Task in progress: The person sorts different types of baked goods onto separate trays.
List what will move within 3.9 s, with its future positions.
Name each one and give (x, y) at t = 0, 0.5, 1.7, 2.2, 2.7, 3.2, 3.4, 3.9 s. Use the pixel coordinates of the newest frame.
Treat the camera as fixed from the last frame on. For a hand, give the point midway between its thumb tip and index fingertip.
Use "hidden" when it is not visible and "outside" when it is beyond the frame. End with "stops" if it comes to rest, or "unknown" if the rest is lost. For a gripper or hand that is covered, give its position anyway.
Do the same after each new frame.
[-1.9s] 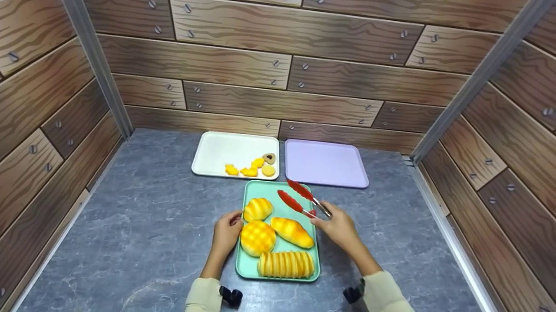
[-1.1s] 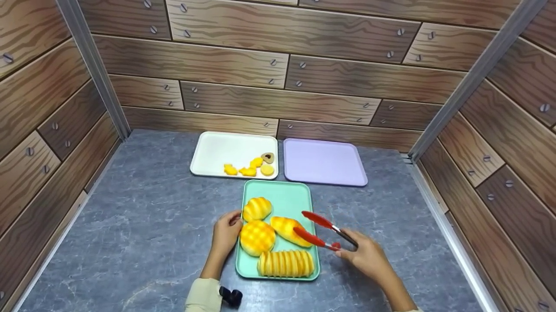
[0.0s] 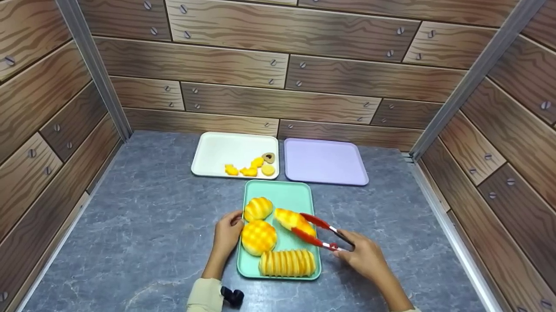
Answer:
red-tipped metal tongs: (327, 237) (342, 221) (366, 186) (366, 185) (366, 186) (360, 193) (352, 197) (328, 207)
long croissant: (295, 224) (316, 199) (356, 166) stops
right hand: (342, 241) (356, 228) (374, 196) (374, 196) (374, 198) (369, 203) (364, 207) (343, 212)

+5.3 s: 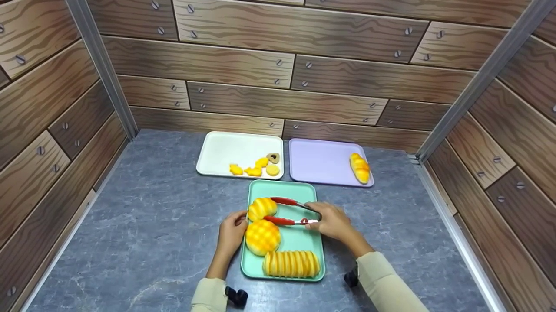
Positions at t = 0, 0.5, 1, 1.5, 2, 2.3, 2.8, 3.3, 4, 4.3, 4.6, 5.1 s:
red-tipped metal tongs: (296, 213) (308, 208) (330, 195) (351, 189) (357, 187) (357, 187) (357, 188) (355, 195) (335, 212) (328, 218) (321, 223) (309, 231)
short striped croissant roll: (262, 209) (275, 197) (304, 173) (333, 165) (343, 166) stops
right hand: (312, 217) (324, 213) (345, 203) (360, 199) (365, 199) (365, 197) (365, 200) (364, 205) (351, 217) (344, 222) (337, 226) (325, 231)

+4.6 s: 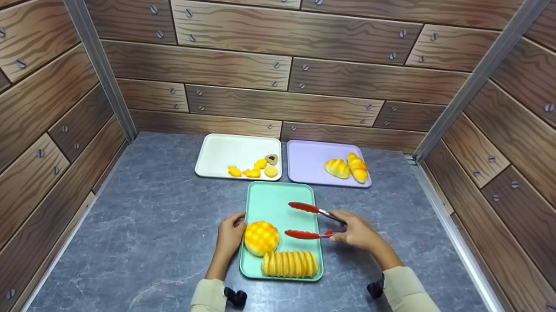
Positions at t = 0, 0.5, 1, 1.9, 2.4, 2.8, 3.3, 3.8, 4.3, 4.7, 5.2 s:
red-tipped metal tongs: (319, 224) (307, 231) (299, 230) (307, 227) (316, 217) (330, 208) (342, 196) (344, 192) (343, 187) (338, 185) (336, 186)
round crosshatched bun: (261, 238) (261, 238) (260, 239) (268, 226) (280, 208) (297, 188) (318, 173) (321, 171) (321, 167) (318, 165) (316, 166)
right hand: (335, 226) (324, 231) (315, 229) (322, 227) (333, 220) (345, 213) (357, 205) (355, 201) (355, 196) (351, 194) (349, 194)

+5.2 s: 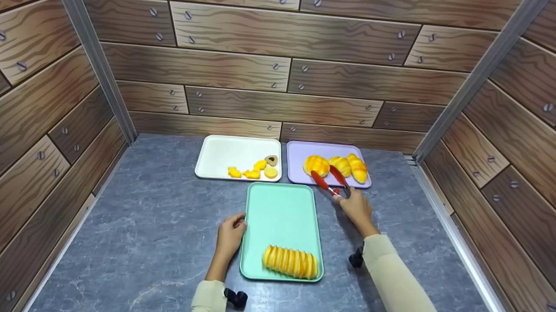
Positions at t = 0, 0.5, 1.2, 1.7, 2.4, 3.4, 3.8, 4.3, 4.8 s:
red-tipped metal tongs: (336, 186) (340, 189) (342, 205) (342, 221) (340, 244) (329, 267) (328, 267) (330, 265) (334, 254)
long ridged bread loaf: (290, 262) (290, 262) (290, 262) (290, 262) (290, 262) (290, 262) (290, 262) (292, 259) (298, 242)
right hand: (349, 195) (353, 197) (358, 212) (356, 226) (355, 249) (344, 268) (344, 268) (345, 268) (350, 257)

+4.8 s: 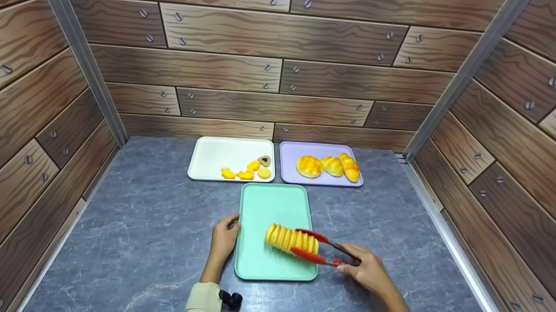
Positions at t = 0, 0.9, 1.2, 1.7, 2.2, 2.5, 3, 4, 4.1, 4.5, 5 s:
red-tipped metal tongs: (328, 252) (332, 222) (331, 212) (328, 199) (323, 190) (320, 187) (316, 180) (313, 180) (314, 181) (320, 186) (341, 202)
long ridged bread loaf: (292, 241) (302, 204) (304, 195) (303, 184) (301, 176) (300, 173) (299, 166) stops
right hand: (344, 255) (347, 227) (346, 219) (342, 207) (336, 198) (334, 193) (331, 189) (327, 191) (327, 191) (333, 195) (349, 213)

